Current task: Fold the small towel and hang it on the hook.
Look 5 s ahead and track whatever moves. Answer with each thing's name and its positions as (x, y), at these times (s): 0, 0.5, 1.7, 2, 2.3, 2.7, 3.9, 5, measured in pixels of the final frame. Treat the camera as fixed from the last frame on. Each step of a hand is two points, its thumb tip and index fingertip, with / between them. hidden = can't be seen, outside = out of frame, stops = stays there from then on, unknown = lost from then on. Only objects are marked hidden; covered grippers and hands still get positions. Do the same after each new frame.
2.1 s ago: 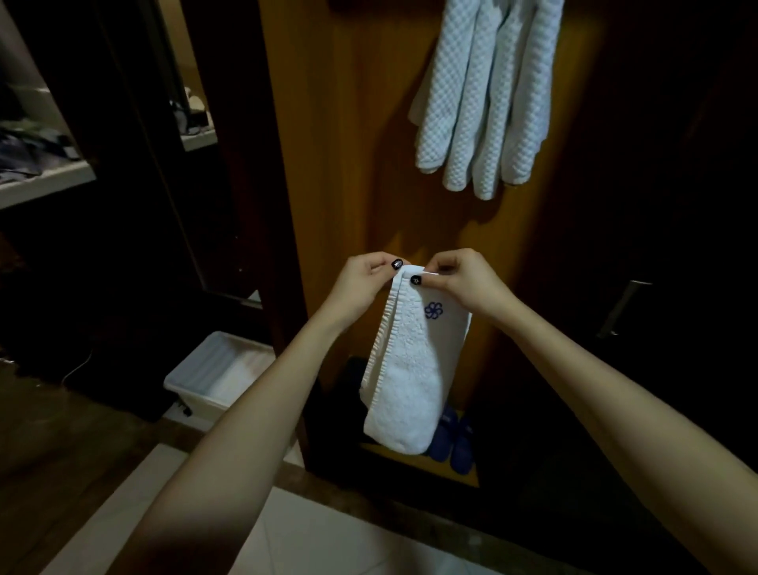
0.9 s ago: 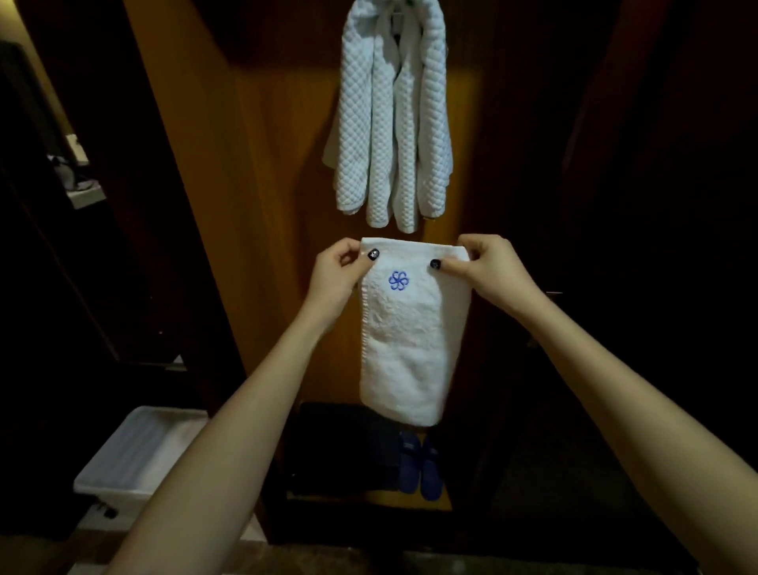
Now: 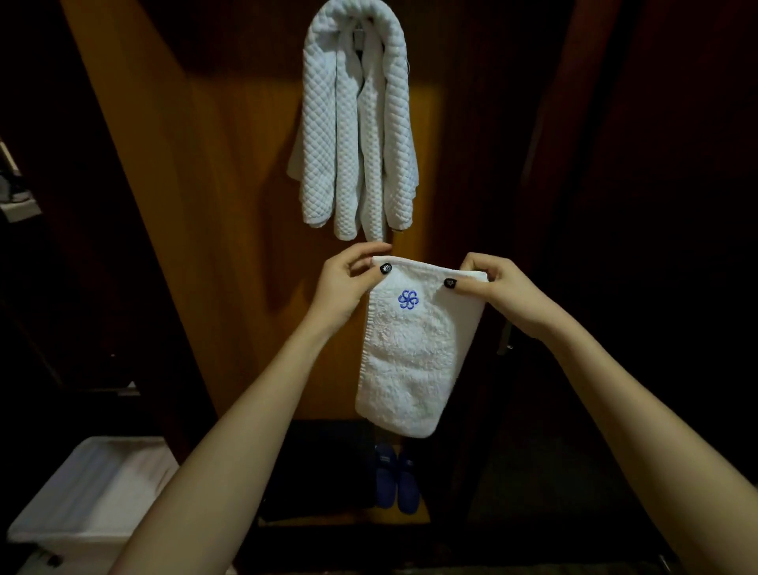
small white towel with blue flower: (415, 346) (418, 345) (399, 320) (410, 321) (435, 296) (441, 276) (446, 261) (426, 258)
left hand: (387, 270)/(391, 248) (376, 247)/(385, 239) (400, 236)/(399, 215) (421, 228)/(424, 208) (420, 197)/(420, 177) (408, 170)/(402, 155) (373, 184)/(371, 171) (376, 142)/(372, 128)
right hand: (446, 283)/(467, 289) (435, 263)/(427, 260) (416, 231)/(413, 240) (436, 226)/(436, 237) (427, 278)/(425, 276) (451, 292)/(461, 293) (540, 310)/(543, 336) (467, 301)/(463, 316)

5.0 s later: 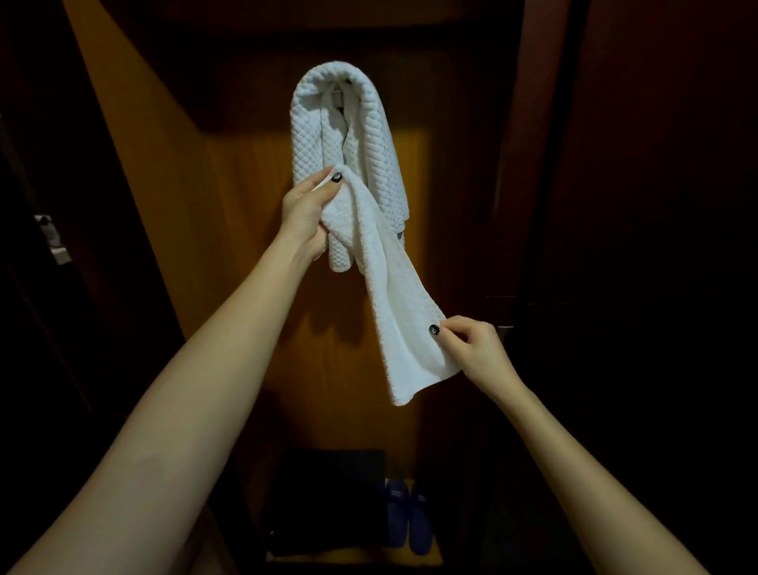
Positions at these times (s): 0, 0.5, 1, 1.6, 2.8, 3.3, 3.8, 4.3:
small white towel with blue flower: (391, 287) (406, 296) (397, 284) (407, 272) (340, 47) (342, 57) (344, 67) (341, 61)
left hand: (343, 186)/(339, 174) (347, 198)/(341, 188) (357, 207)/(353, 197) (317, 225)/(312, 206) (252, 45)/(252, 21) (276, 58)/(279, 46) (292, 95)/(297, 101) (311, 59)/(322, 94)
right hand: (432, 327)/(428, 341) (455, 331)/(452, 328) (406, 350)/(437, 365) (482, 289)/(487, 304) (424, 46)/(418, 30) (401, 52)/(398, 38) (400, 102)/(395, 103) (370, 68)/(366, 88)

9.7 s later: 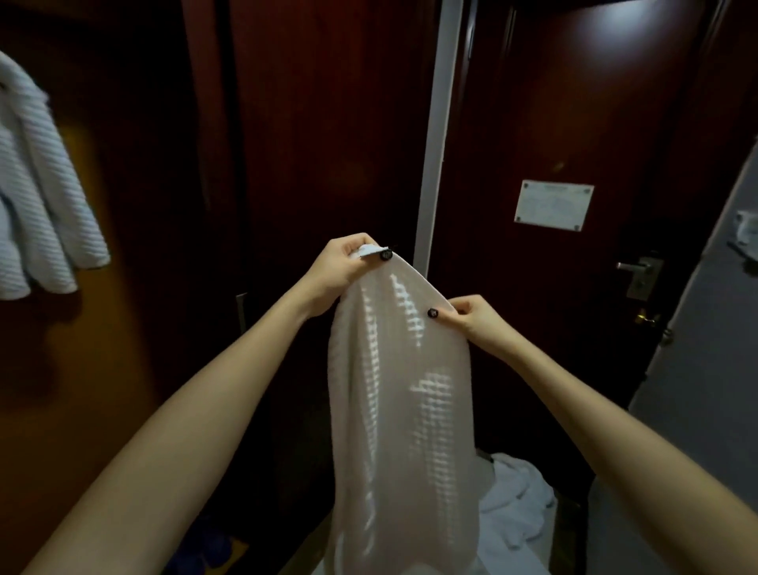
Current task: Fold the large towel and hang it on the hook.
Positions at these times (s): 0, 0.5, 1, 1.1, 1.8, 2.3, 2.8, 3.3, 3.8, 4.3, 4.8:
large white waffle towel with embossed logo: (403, 415) (216, 391) (46, 426) (15, 431) (86, 396) (86, 390) (64, 427) (73, 440) (58, 446) outside (30, 442)
left hand: (390, 255)/(381, 262) (152, 188)/(140, 199) outside outside outside (15, 207)/(25, 202) outside outside outside outside outside
right hand: (425, 313)/(427, 326) (305, 340)/(306, 340) (154, 273)/(173, 285) (121, 261)/(140, 272) (45, 257)/(38, 251) (37, 243)/(57, 249) (14, 274)/(32, 277) (16, 267)/(40, 270) (26, 267)/(48, 268) (111, 336)/(131, 327) (41, 263)/(102, 261)

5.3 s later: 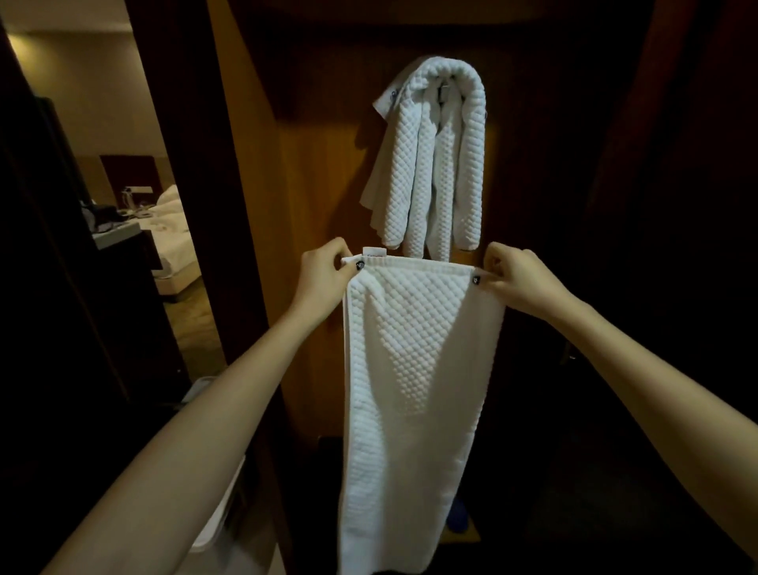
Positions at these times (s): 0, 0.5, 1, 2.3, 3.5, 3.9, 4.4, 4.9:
large white waffle towel with embossed logo: (409, 409) (376, 425) (415, 424) (412, 378) (415, 383) (404, 397) (389, 391) (406, 386)
left hand: (354, 262)/(347, 270) (390, 272)/(387, 268) (384, 262)/(391, 252) (374, 231)/(376, 228) (369, 313)/(366, 299) (384, 316)/(374, 315) (391, 273)/(377, 277) (360, 264)/(358, 258)
right hand: (478, 276)/(485, 272) (427, 316)/(427, 311) (398, 268)/(405, 268) (424, 177)/(441, 165) (436, 257)/(473, 212) (433, 252)/(438, 219) (427, 326)/(478, 279) (431, 267)/(436, 235)

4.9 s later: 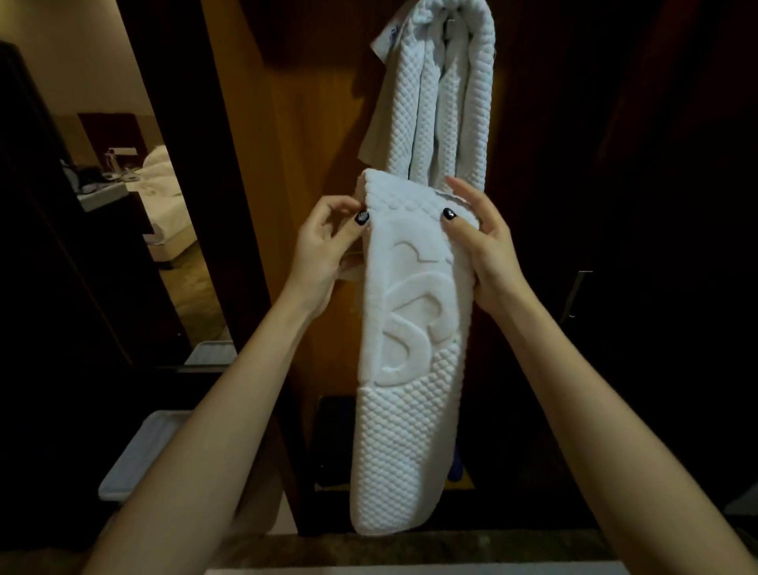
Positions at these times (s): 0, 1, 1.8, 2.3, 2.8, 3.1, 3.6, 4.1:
large white waffle towel with embossed logo: (411, 338) (410, 340) (395, 369) (431, 389) (434, 391) (438, 350) (448, 314) (465, 279)
left hand: (364, 213)/(361, 207) (394, 281)/(379, 272) (386, 247)/(372, 239) (390, 326)/(404, 320) (420, 306)/(430, 293) (437, 286)/(444, 257) (424, 318)/(410, 323) (455, 295)/(452, 277)
right hand: (438, 216)/(444, 180) (449, 224)/(452, 201) (429, 294)/(434, 260) (455, 289)/(465, 250) (470, 303)/(472, 249) (518, 258)/(496, 248) (491, 205)/(491, 176) (538, 156)/(530, 136)

